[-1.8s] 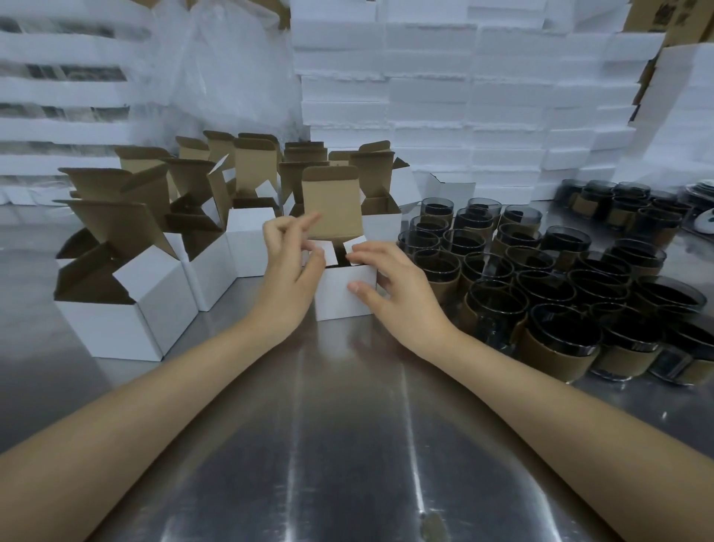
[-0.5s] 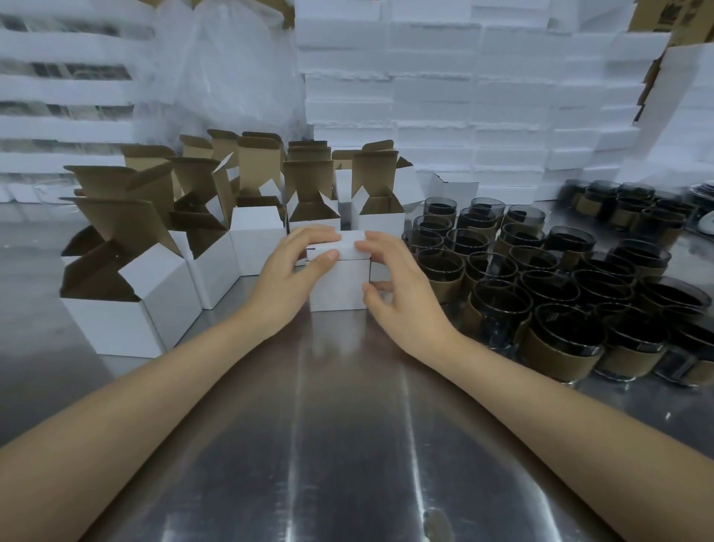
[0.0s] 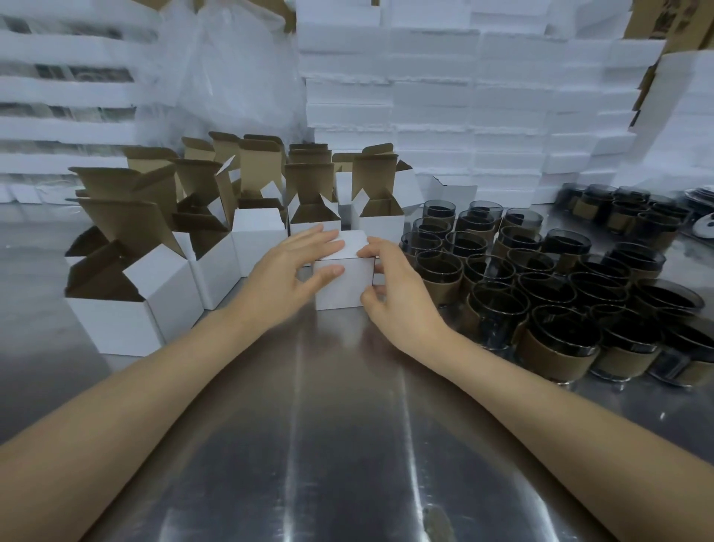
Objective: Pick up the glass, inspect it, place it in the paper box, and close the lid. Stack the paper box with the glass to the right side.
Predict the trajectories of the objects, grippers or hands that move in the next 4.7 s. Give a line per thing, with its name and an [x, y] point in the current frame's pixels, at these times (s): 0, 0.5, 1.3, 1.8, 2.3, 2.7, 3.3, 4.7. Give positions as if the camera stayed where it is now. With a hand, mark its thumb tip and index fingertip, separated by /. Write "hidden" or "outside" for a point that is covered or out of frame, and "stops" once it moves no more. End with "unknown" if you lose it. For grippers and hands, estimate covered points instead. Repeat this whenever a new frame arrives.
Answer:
white paper box: [343, 270] [342, 271] [460, 164] [454, 163] [458, 162] stops
white paper box: [314, 217] [314, 217] [314, 217] [314, 217] [314, 217] [328, 245] [350, 261] [346, 275]
left hand: [343, 264]/[344, 234] [355, 279]/[330, 231] [342, 254]/[358, 265] [341, 252]/[358, 266] [332, 268]/[332, 223] [327, 258]/[326, 247] [349, 260]/[348, 234] [301, 245]/[307, 230]
right hand: [367, 288]/[359, 252] [359, 297]/[360, 243] [466, 192]/[472, 143] [487, 173]/[478, 155] [397, 173]/[387, 147] [358, 279]/[358, 258] [370, 265]/[375, 234] [351, 294]/[374, 259]

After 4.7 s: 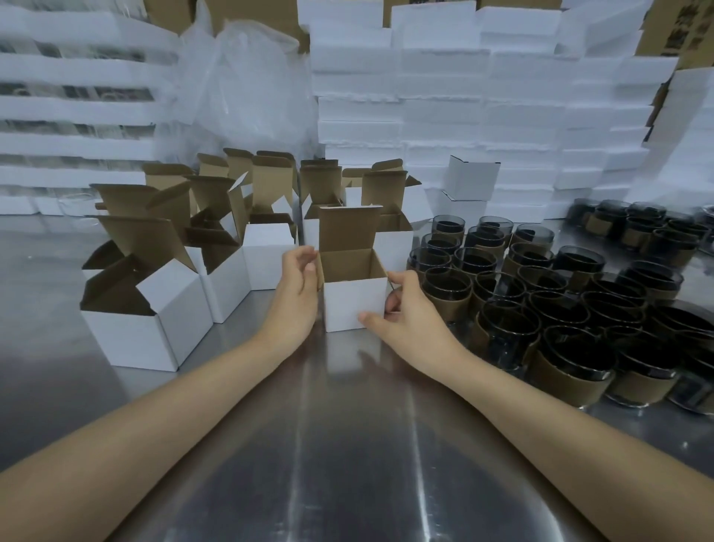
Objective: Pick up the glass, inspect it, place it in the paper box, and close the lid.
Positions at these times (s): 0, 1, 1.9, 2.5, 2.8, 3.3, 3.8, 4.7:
white paper box: [354, 292] [351, 301] [341, 283] [340, 281] [348, 279] [341, 266] stops
dark glass with brown sleeve: [446, 295] [446, 295] [393, 295] [390, 299] [395, 281] [377, 270] [366, 276] [376, 271]
left hand: [310, 260]/[316, 245] [367, 300]/[338, 248] [348, 292]/[306, 226] [348, 288]/[309, 228] [345, 282]/[331, 239] [363, 295]/[364, 233] [358, 299]/[356, 241] [364, 304]/[358, 239]
right hand: [359, 310]/[382, 275] [355, 311]/[380, 277] [393, 307]/[391, 256] [371, 325]/[408, 270] [367, 293]/[411, 256] [347, 304]/[386, 237] [354, 303]/[366, 265] [359, 312]/[390, 255]

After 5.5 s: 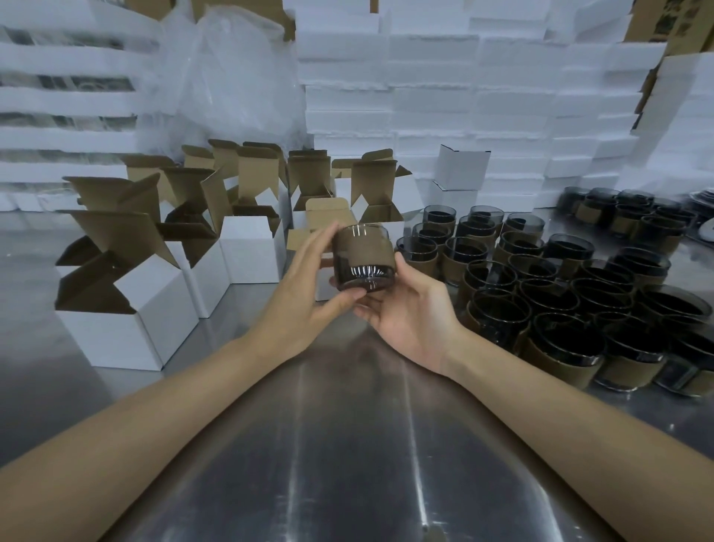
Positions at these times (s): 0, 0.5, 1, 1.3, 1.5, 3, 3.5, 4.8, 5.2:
white paper box: [325, 259] [325, 259] [325, 259] [325, 259] [325, 259] [325, 259] [371, 297] [360, 285] [356, 291]
dark glass with brown sleeve: [364, 257] [372, 259] [365, 272] [365, 268] [364, 268] [380, 253] [390, 234] [360, 262] hidden
left hand: [361, 286]/[343, 221] [368, 294]/[346, 217] [362, 271]/[346, 221] [358, 269]/[352, 225] [360, 277]/[354, 232] [347, 276]/[328, 241] [363, 280]/[361, 279] [357, 283]/[345, 228] [328, 253]/[347, 256]
right hand: [391, 254]/[349, 261] [391, 252]/[356, 254] [383, 253]/[344, 264] [379, 251]/[330, 288] [380, 252]/[334, 282] [400, 242]/[388, 239] [386, 251]/[404, 224] [363, 277]/[371, 237] [360, 284]/[358, 259]

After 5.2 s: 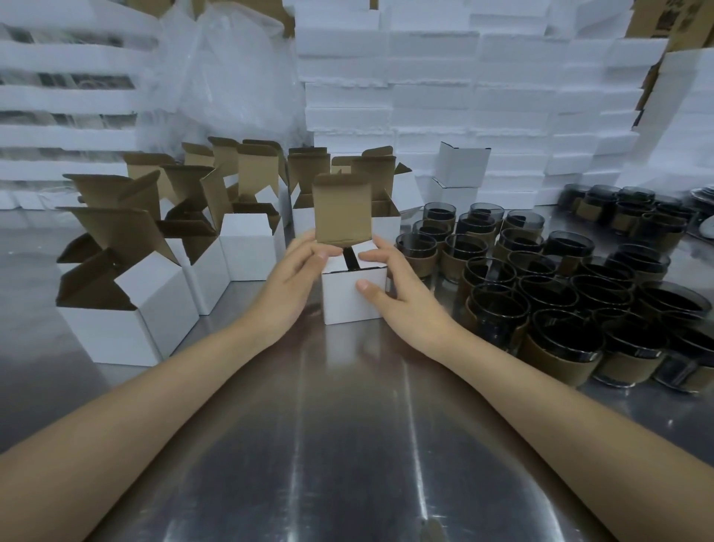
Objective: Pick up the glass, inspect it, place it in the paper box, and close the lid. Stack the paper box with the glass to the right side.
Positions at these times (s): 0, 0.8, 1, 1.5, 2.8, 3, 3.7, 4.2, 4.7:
white paper box: [354, 287] [356, 286] [355, 286] [350, 281] [459, 125] [462, 119] [452, 121] [466, 124] [466, 124]
white paper box: [383, 220] [383, 220] [383, 220] [383, 220] [383, 220] [383, 220] [383, 220] [334, 206] [300, 268]
left hand: [328, 250]/[346, 253] [342, 256]/[346, 244] [347, 253]/[353, 247] [350, 268]/[357, 251] [321, 248]/[325, 240] [320, 247]/[329, 242] [328, 251]/[339, 264] [327, 255]/[331, 244] [327, 242]/[316, 231]
right hand: [359, 281]/[357, 256] [375, 263]/[384, 244] [376, 263]/[368, 242] [369, 271]/[361, 251] [479, 158]/[483, 103] [486, 146]/[489, 104] [464, 149]/[477, 91] [350, 239]/[351, 206] [341, 290]/[318, 247]

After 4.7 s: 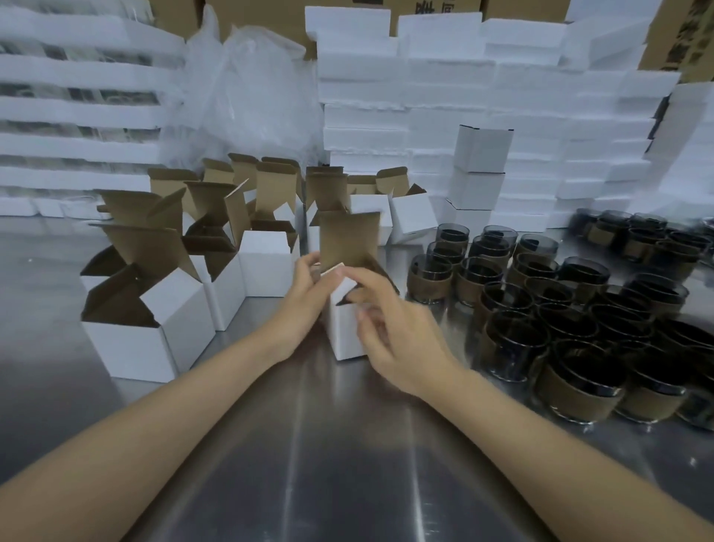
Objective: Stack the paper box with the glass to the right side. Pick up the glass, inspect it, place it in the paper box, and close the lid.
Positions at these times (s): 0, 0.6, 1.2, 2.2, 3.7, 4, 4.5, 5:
white paper box: [357, 313] [353, 314] [361, 307] [361, 308] [348, 285] [353, 291] stops
dark glass with brown sleeve: [430, 279] [430, 279] [430, 279] [422, 283] [377, 274] [387, 268] [376, 281] [372, 261]
left hand: [346, 263]/[334, 251] [349, 264]/[341, 261] [321, 266]/[317, 233] [370, 309]/[334, 249] [348, 295]/[326, 246] [372, 288]/[363, 252] [377, 307]/[362, 253] [370, 289]/[360, 236]
right hand: [361, 312]/[339, 269] [337, 319]/[353, 287] [349, 317]/[388, 290] [416, 293]/[415, 259] [355, 300]/[387, 243] [365, 300]/[399, 247] [372, 310]/[382, 254] [374, 293]/[391, 248]

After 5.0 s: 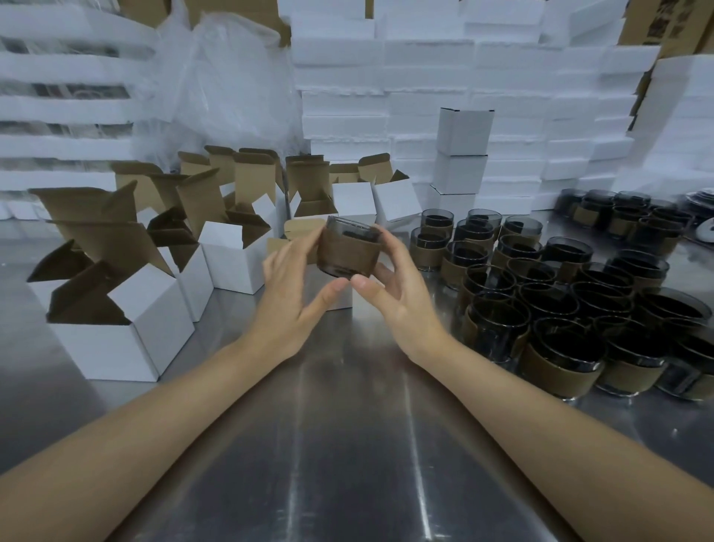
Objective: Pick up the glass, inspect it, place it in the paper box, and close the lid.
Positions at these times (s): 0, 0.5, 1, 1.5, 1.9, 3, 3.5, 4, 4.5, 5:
white paper box: [327, 284] [327, 284] [327, 284] [327, 284] [327, 284] [327, 281] [356, 295] [356, 294] [349, 289] [341, 294]
dark glass with brown sleeve: [349, 248] [355, 254] [359, 248] [361, 257] [336, 254] [366, 222] [356, 248] [352, 267] [347, 266] hidden
left hand: [347, 276]/[334, 222] [364, 290]/[328, 225] [350, 271]/[333, 223] [354, 278]/[336, 222] [357, 285]/[325, 231] [340, 277]/[334, 275] [354, 285]/[323, 256] [356, 292]/[337, 256] [348, 282]/[319, 228] [320, 264]/[310, 228]
right hand: [353, 280]/[370, 234] [357, 258]/[354, 243] [383, 244]/[344, 246] [390, 237]/[321, 272] [373, 259]/[365, 239] [361, 261]/[389, 207] [384, 260]/[373, 253] [387, 268]/[367, 276] [356, 279]/[393, 230] [345, 286]/[342, 271]

